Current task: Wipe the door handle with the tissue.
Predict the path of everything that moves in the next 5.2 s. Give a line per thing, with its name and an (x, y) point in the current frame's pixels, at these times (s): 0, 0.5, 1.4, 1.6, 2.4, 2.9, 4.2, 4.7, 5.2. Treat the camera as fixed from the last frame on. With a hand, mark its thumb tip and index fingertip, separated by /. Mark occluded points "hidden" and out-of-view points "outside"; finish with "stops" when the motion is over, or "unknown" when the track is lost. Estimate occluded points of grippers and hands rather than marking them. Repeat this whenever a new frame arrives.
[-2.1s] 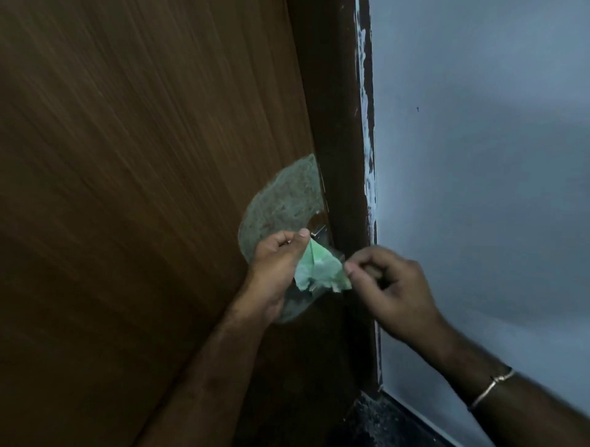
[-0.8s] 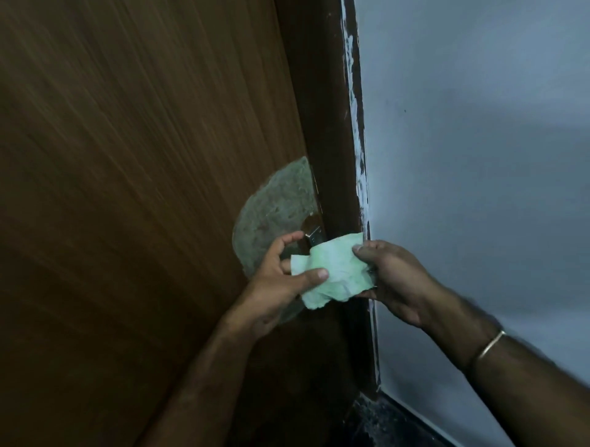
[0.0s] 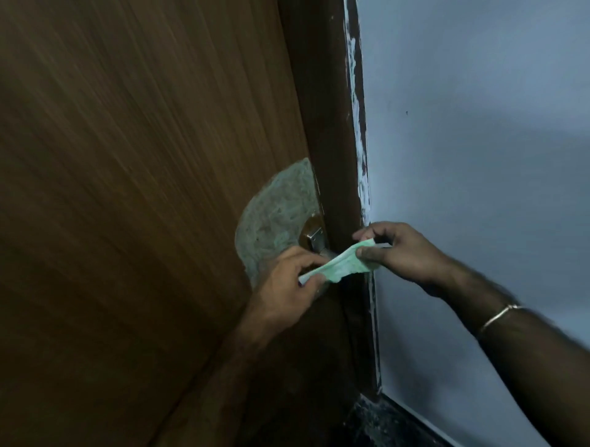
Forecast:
light green tissue: (342, 265) (326, 260) (329, 253) (331, 255) (334, 274) (331, 276) (316, 225) (325, 224) (317, 247)
left hand: (325, 274)/(332, 261) (322, 256)/(329, 255) (321, 288)/(318, 277) (318, 291)/(328, 286) (320, 304)/(330, 290) (314, 308)/(320, 277) (313, 310)/(317, 281) (313, 307)/(317, 277) (318, 310)/(322, 284)
right hand: (357, 250)/(356, 248) (322, 291)/(321, 286) (338, 259)/(326, 255) (336, 266)/(326, 261) (331, 279)/(331, 268) (325, 287)/(333, 277) (322, 234)/(316, 234) (329, 228)/(324, 232) (325, 257)/(317, 254)

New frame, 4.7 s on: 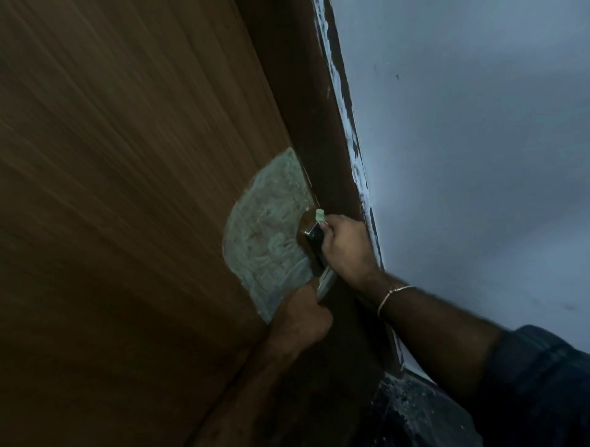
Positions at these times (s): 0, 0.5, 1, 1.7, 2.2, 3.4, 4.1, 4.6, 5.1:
light green tissue: (321, 218) (316, 243) (304, 231) (340, 256) (311, 269) (324, 267) (322, 247) (332, 256) (343, 265)
left hand: (321, 310)/(321, 275) (326, 313)/(328, 282) (323, 309)/(326, 289) (322, 306)/(324, 276) (320, 312)/(319, 277) (319, 314)/(314, 277) (322, 313)/(320, 282) (321, 313)/(323, 287) (322, 314)/(322, 280)
right hand: (326, 221)/(321, 226) (326, 253)/(317, 252) (309, 245)/(301, 238) (346, 245)/(335, 260) (313, 271)/(314, 265) (326, 274)/(327, 266) (332, 251)/(324, 250) (323, 256)/(320, 252) (342, 265)/(334, 257)

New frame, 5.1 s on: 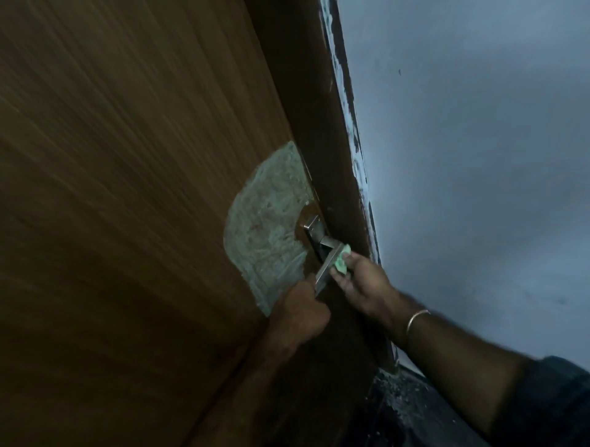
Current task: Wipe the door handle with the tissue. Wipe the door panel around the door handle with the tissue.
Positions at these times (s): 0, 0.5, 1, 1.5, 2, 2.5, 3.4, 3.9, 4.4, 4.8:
light green tissue: (342, 259) (326, 271) (315, 248) (330, 255) (332, 256) (337, 239) (319, 243) (327, 255) (314, 240) (319, 211)
left hand: (322, 307)/(322, 274) (323, 324)/(315, 287) (328, 303)/(318, 265) (315, 269)/(314, 255) (323, 243)/(317, 240) (302, 236)/(292, 213) (304, 240)/(297, 216) (328, 254)/(308, 220) (299, 227)/(311, 229) (280, 207)/(283, 199)
right hand: (342, 259)/(334, 251) (328, 275)/(315, 265) (322, 253)/(315, 250) (331, 263)/(331, 250) (341, 250)/(341, 245) (342, 236)/(339, 209) (351, 234)/(343, 212) (329, 252)/(318, 236) (306, 238)/(314, 224) (319, 199)/(315, 193)

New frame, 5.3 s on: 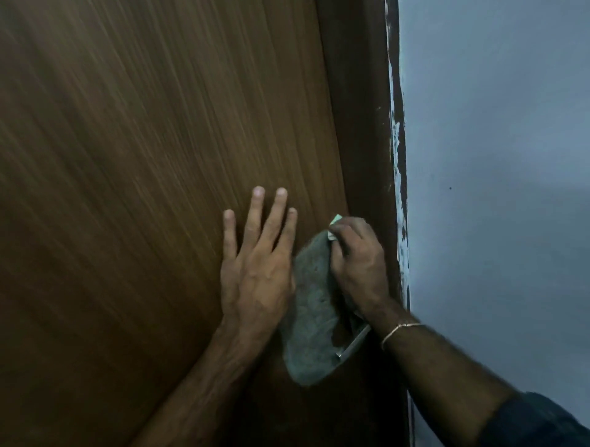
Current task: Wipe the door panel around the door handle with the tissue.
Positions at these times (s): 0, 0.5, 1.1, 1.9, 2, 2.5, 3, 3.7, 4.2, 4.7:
light green tissue: (335, 226) (342, 228) (332, 228) (317, 238) (330, 225) (301, 247) (318, 230) (342, 224) (347, 249) (349, 261)
left hand: (297, 255)/(290, 214) (273, 259)/(283, 211) (265, 262)/(273, 212) (263, 266)/(268, 217) (260, 266)/(268, 218) (252, 266)/(257, 220) (252, 270)/(261, 222) (248, 273)/(258, 226) stops
right hand: (337, 238)/(333, 227) (335, 254)/(340, 226) (322, 261)/(328, 227) (309, 278)/(313, 238) (317, 262)/(325, 224) (290, 296)/(294, 248) (297, 276)/(311, 230) (325, 261)/(341, 223) (341, 274)/(347, 244) (342, 280)/(350, 257)

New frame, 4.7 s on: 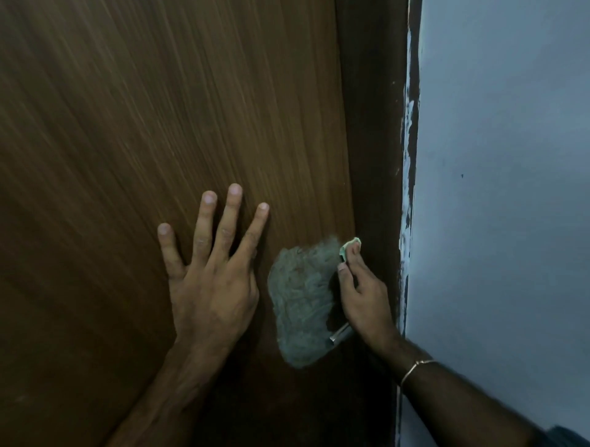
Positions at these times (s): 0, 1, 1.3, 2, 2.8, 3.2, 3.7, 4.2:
light green tissue: (349, 248) (298, 241) (286, 257) (311, 234) (338, 242) (331, 246) (322, 254) (300, 257)
left hand: (245, 252)/(256, 203) (243, 251)/(253, 203) (240, 259)/(240, 211) (241, 263)/(242, 215) (239, 268)/(242, 220) (236, 267)/(238, 215) (235, 271)/(236, 224) (238, 274)/(236, 231)
right hand: (341, 266)/(350, 243) (278, 295)/(291, 242) (267, 310)/(276, 255) (281, 293)/(302, 237) (312, 289)/(331, 240) (310, 301)/(325, 249) (297, 311)/(313, 258) (277, 317)/(291, 262)

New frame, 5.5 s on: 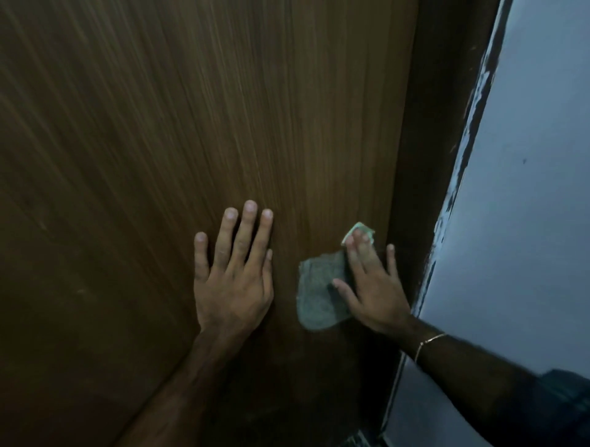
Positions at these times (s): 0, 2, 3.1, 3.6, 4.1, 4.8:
light green tissue: (358, 235) (313, 270) hidden (358, 256) (358, 255) (331, 267)
right hand: (333, 276)/(351, 233) (286, 316)/(306, 271) unknown

